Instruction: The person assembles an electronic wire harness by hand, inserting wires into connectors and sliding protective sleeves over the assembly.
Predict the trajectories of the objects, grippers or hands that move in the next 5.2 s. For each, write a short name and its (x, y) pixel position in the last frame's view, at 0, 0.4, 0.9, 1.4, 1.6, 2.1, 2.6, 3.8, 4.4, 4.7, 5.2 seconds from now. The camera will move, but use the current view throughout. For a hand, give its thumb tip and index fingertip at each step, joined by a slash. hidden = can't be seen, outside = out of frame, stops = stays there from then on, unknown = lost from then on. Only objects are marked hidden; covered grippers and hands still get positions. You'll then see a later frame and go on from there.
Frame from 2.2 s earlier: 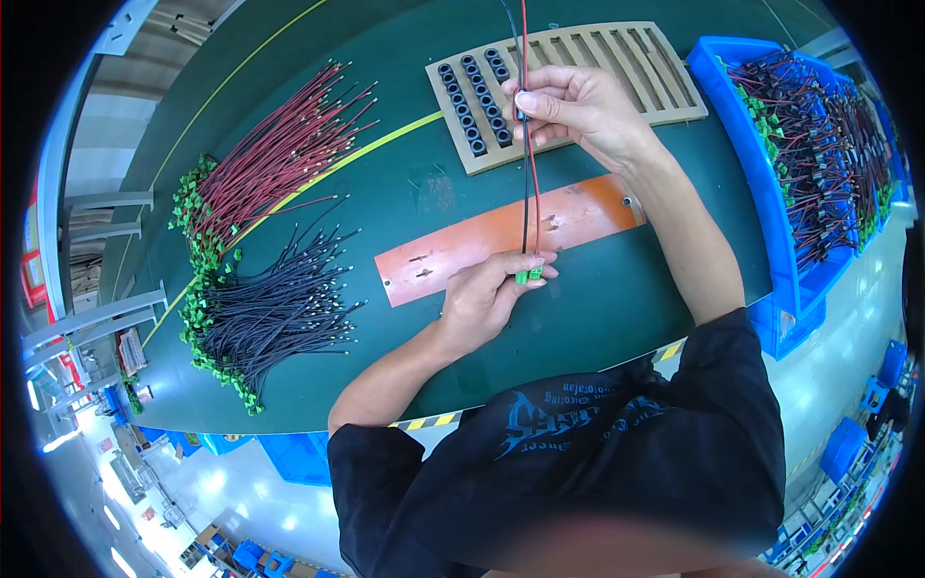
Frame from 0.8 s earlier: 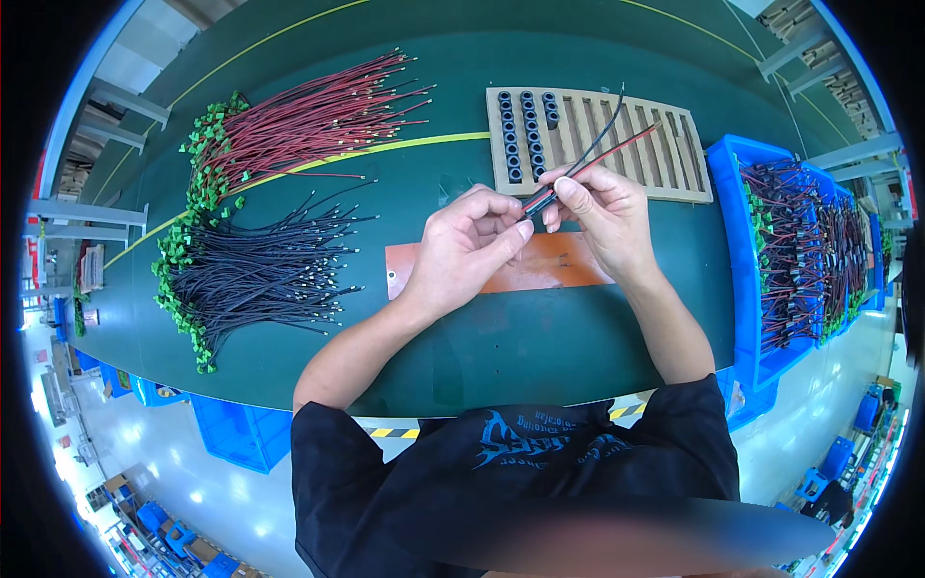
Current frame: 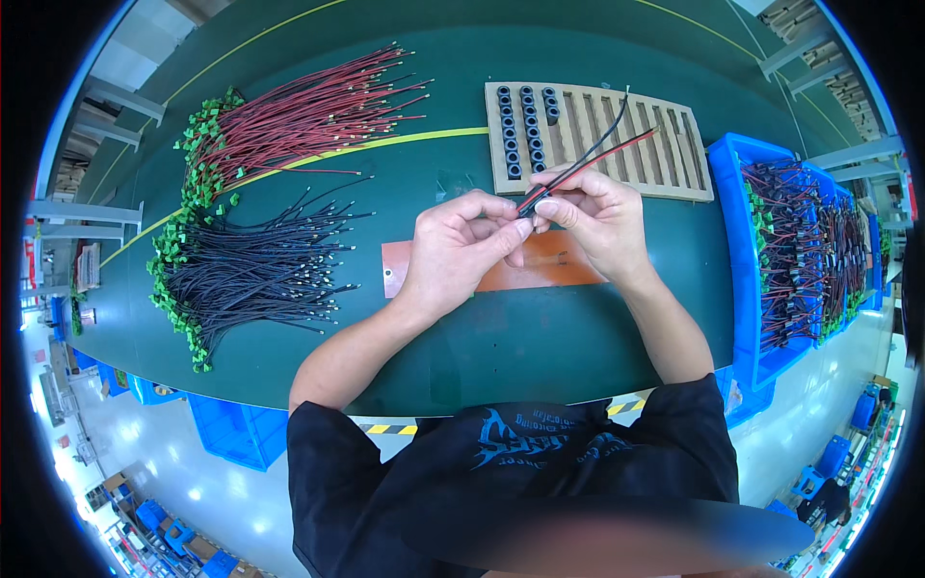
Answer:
red and black wire harness with sleeve: (532, 202) (516, 209) (516, 207) (542, 259) (548, 277) (549, 274) (544, 257) (546, 270) (538, 265) (542, 258) (543, 269)
left hand: (523, 231)/(520, 214) (530, 225)/(519, 182) (522, 225)/(524, 195) (539, 276)/(551, 245) (548, 295)/(557, 263) (549, 296)/(553, 263) (543, 276)/(545, 245) (545, 276)/(564, 272) (536, 257)/(562, 258) (540, 255)/(564, 259) (540, 269)/(559, 274)
right hand: (541, 207)/(534, 182) (532, 206)/(525, 191) (569, 197)/(561, 185) (631, 266)/(607, 276) (667, 246)/(661, 291) (659, 230)/(667, 265) (663, 188)/(654, 220) (608, 164)/(567, 168) (592, 158)/(558, 178) (593, 160)/(568, 176) (609, 175)/(577, 182)

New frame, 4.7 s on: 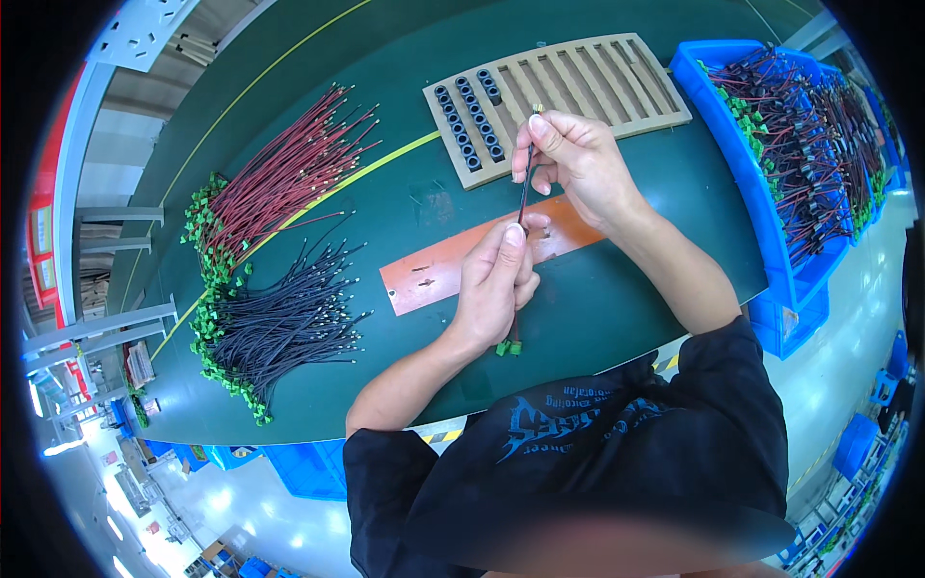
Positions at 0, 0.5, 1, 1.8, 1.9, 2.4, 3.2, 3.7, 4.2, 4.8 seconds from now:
red and black wire harness with sleeve: (519, 231) (525, 241) (553, 245) (548, 248) (545, 251) (545, 258) (549, 264) (552, 270) (552, 264) (538, 258)
left hand: (515, 229)/(547, 224) (524, 242)/(548, 240) (548, 274)/(564, 276) (534, 243)/(550, 232) (531, 241)/(552, 239) (528, 244)/(552, 249) (533, 252)/(555, 253) (542, 259)/(568, 258) (534, 249)/(566, 250) (541, 258)/(554, 245)
right hand: (533, 119)/(516, 144) (556, 127)/(530, 145) (567, 160)/(534, 182) (549, 175)/(518, 191) (541, 184)/(517, 193) (549, 169)/(530, 170) (548, 165)/(529, 175) (527, 182)/(525, 200) (544, 154)/(526, 171) (550, 166)/(531, 185)

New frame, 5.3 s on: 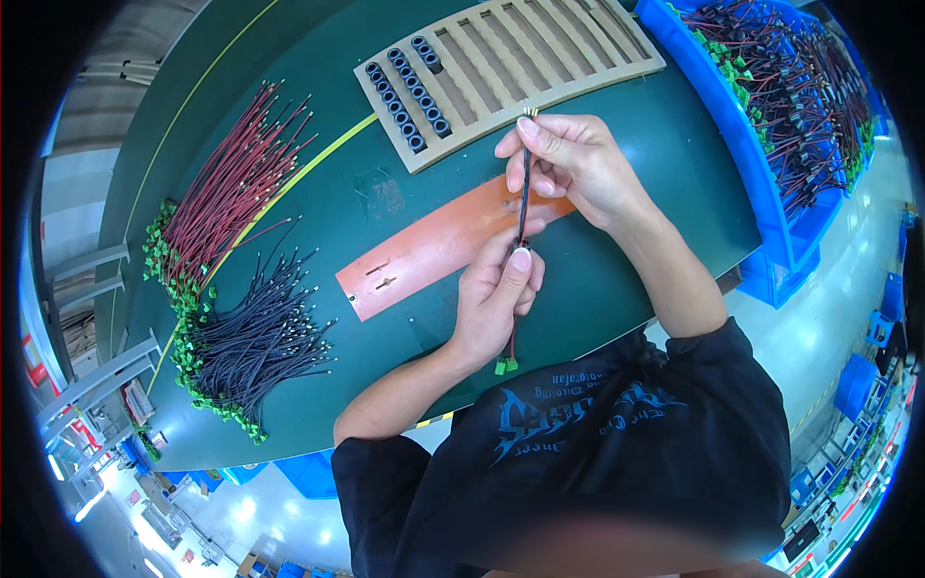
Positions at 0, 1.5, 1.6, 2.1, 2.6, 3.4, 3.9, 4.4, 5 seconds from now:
red and black wire harness with sleeve: (520, 251) (523, 250) (521, 246) (507, 245) (776, 37) hidden hidden hidden hidden
left hand: (517, 248)/(539, 229) (526, 256)/(544, 234) (522, 250)/(540, 230) (507, 247)/(521, 225) (534, 308)/(534, 266) (529, 278)/(534, 260) (264, 341)/(257, 328) (246, 285)/(242, 277) (237, 233)/(241, 214)
right hand: (524, 122)/(499, 151) (526, 123)/(506, 152) (532, 121)/(509, 145) (504, 167)/(493, 192) (810, 21)/(787, 11) (489, 45)/(489, 36) (455, 31)/(451, 14) (461, 40)/(457, 24) (456, 39)/(449, 22)

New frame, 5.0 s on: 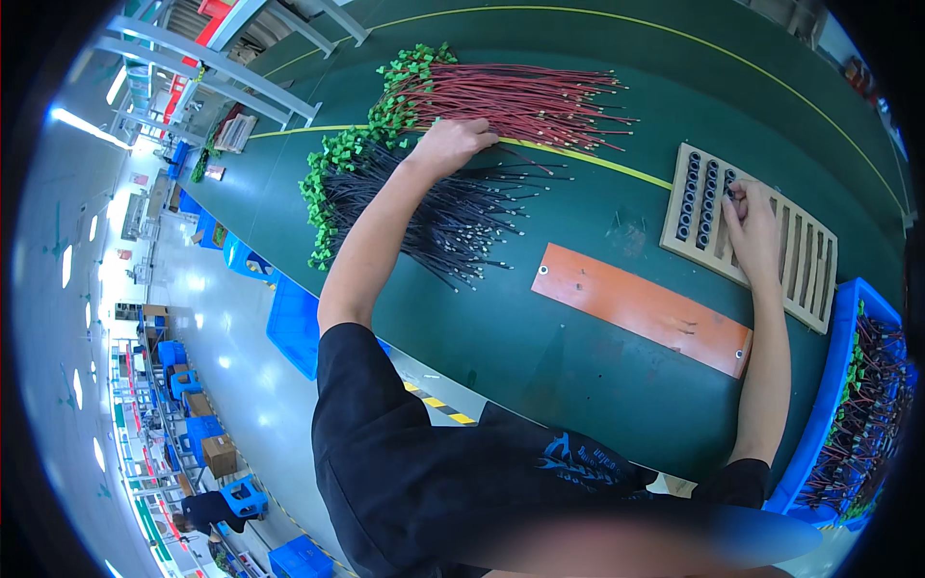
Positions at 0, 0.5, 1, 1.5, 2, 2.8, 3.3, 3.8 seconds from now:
black wire with green connector: hidden hidden (451, 74) (486, 66) (498, 70) (367, 52) (481, 123) (634, 264)
red wire with green connector: hidden hidden hidden (500, 75) (505, 76) (379, 63) (506, 19) (656, 269)
black cylindrical sleeve: (730, 195) (730, 195) (730, 195) (730, 195) (730, 195) (738, 201) (762, 213) (755, 327)
left hand: (475, 142)/(490, 135) (485, 108)/(495, 103) (428, 81)/(428, 79) (449, 57)/(451, 59) (493, 78)/(481, 71) (325, 36)/(331, 35) (467, 66)/(485, 52) (660, 275)/(662, 276)
right hand: (729, 202)/(734, 187) (727, 200)/(734, 189) (729, 200)/(736, 191) (727, 200)/(736, 192) (725, 205)/(733, 196) (726, 201)/(735, 190) (751, 202)/(753, 193) (736, 302)/(724, 274)

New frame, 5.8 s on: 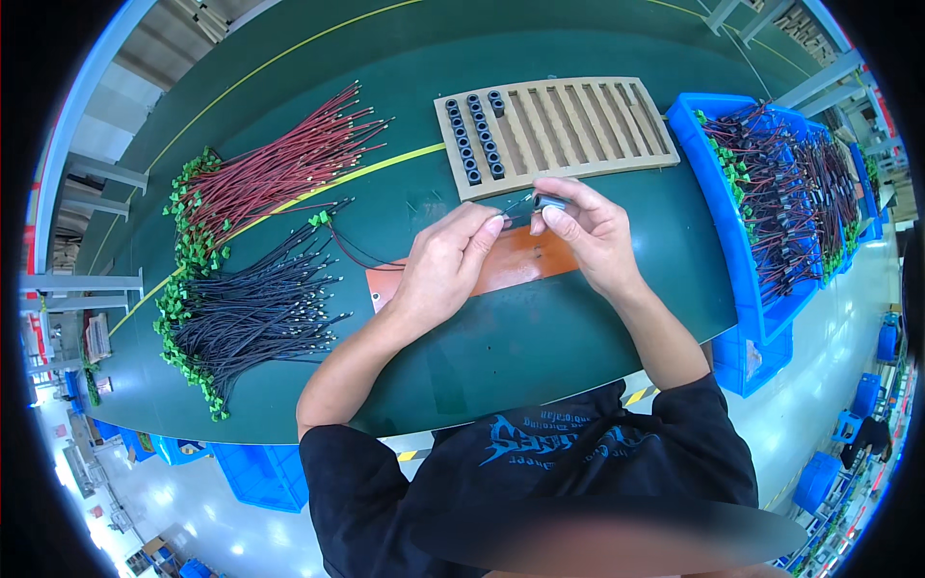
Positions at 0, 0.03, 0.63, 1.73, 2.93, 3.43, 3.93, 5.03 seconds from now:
black wire with green connector: (412, 262) (412, 261) (416, 262) (485, 249) (509, 202) (517, 231) (509, 226) (508, 231)
red wire with green connector: (412, 267) (412, 267) (416, 267) (489, 247) (516, 200) (525, 234) (534, 218) (528, 231)
black cylindrical sleeve: (552, 204) (553, 202) (549, 204) (521, 218) (475, 232) (475, 247) (480, 242) (472, 244)
left hand: (494, 222)/(498, 223) (494, 221)/(498, 221) (504, 235)/(505, 228) (486, 264)/(481, 255) (382, 275)/(382, 256) (394, 273)/(402, 261) (406, 282)/(401, 267) (399, 295)/(401, 282)
right hand: (546, 215)/(534, 185) (547, 215)/(535, 183) (548, 216)/(551, 171) (544, 197)/(511, 200) (488, 217)/(459, 218) (482, 250)/(459, 245) (476, 247)/(465, 249) (472, 248)/(461, 243)

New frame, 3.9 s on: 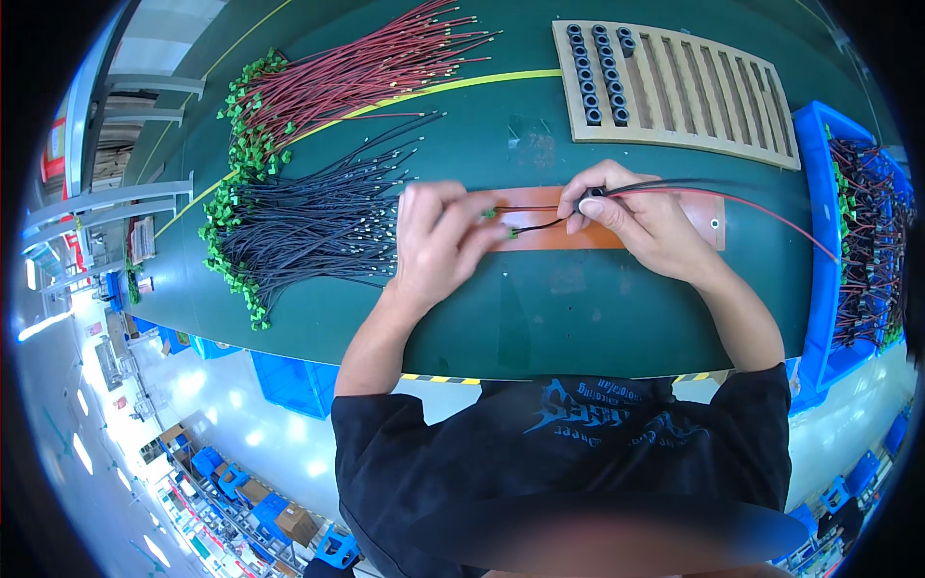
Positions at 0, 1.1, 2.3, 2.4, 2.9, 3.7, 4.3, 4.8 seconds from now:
black wire with green connector: (624, 189) (622, 194) (570, 169) (560, 166) (588, 174) (605, 139) (617, 164) (616, 161)
red wire with green connector: (653, 189) (643, 201) (557, 142) (548, 148) (579, 165) (603, 131) (616, 159) (616, 148)
black cylindrical sleeve: (591, 199) (585, 200) (577, 184) (580, 185) (598, 186) (614, 165) stops
left hand: (494, 220)/(492, 203) (483, 232)/(488, 218) (509, 225)/(529, 202) (520, 201)/(559, 172) (455, 141)/(466, 108) (574, 158)/(563, 146) (595, 176)/(594, 171) (602, 185)/(595, 179)
right hand: (587, 204)/(572, 202) (584, 206)/(572, 195) (560, 182)/(569, 195) (558, 184)/(569, 196) (587, 184)/(598, 202) (622, 146)/(608, 163) (626, 150)/(609, 157) (621, 162)/(611, 158)

